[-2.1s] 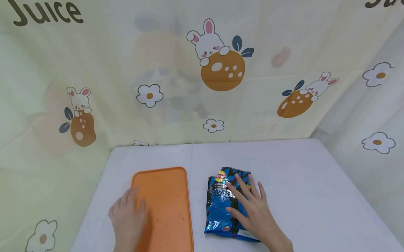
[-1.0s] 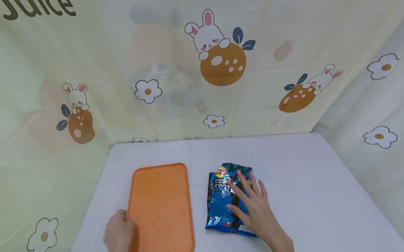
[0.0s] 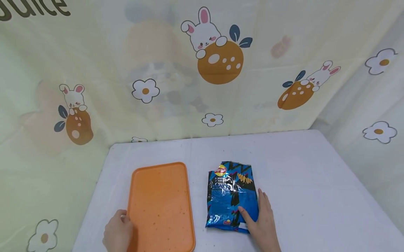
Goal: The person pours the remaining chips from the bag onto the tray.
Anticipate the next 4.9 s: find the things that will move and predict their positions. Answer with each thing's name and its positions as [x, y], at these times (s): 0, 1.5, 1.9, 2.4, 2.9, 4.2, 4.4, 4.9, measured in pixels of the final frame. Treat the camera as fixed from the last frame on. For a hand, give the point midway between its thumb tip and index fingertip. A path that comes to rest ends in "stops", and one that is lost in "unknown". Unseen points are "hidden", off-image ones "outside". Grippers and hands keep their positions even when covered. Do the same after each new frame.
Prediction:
blue chip bag: [231, 197] [228, 196] [226, 192] [215, 182] [194, 180] [167, 183] [166, 182] [169, 186]
right hand: [254, 195] [248, 202] [245, 198] [235, 195] [217, 196] [194, 199] stops

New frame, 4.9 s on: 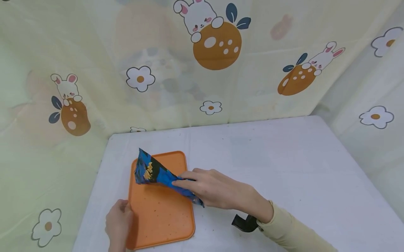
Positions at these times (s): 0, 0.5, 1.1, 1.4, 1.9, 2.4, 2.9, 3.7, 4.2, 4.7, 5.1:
blue chip bag: [166, 176] [167, 177] [169, 178] [170, 177] [165, 179] [169, 177] [172, 176] [175, 176] [177, 176] [174, 175] [173, 175]
right hand: [190, 187] [190, 185] [191, 185] [191, 183] [192, 181] [192, 177] [192, 176] stops

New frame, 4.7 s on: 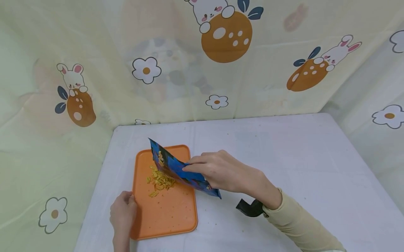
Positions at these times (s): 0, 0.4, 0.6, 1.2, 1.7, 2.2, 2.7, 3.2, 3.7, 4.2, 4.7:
blue chip bag: [179, 169] [179, 169] [182, 171] [179, 168] [178, 162] [180, 162] [193, 160] [217, 156] [244, 157] [263, 156] [252, 156]
right hand: [202, 170] [200, 170] [202, 170] [203, 168] [202, 164] [204, 163] [217, 166] [240, 167] [263, 167] [281, 166] [266, 165]

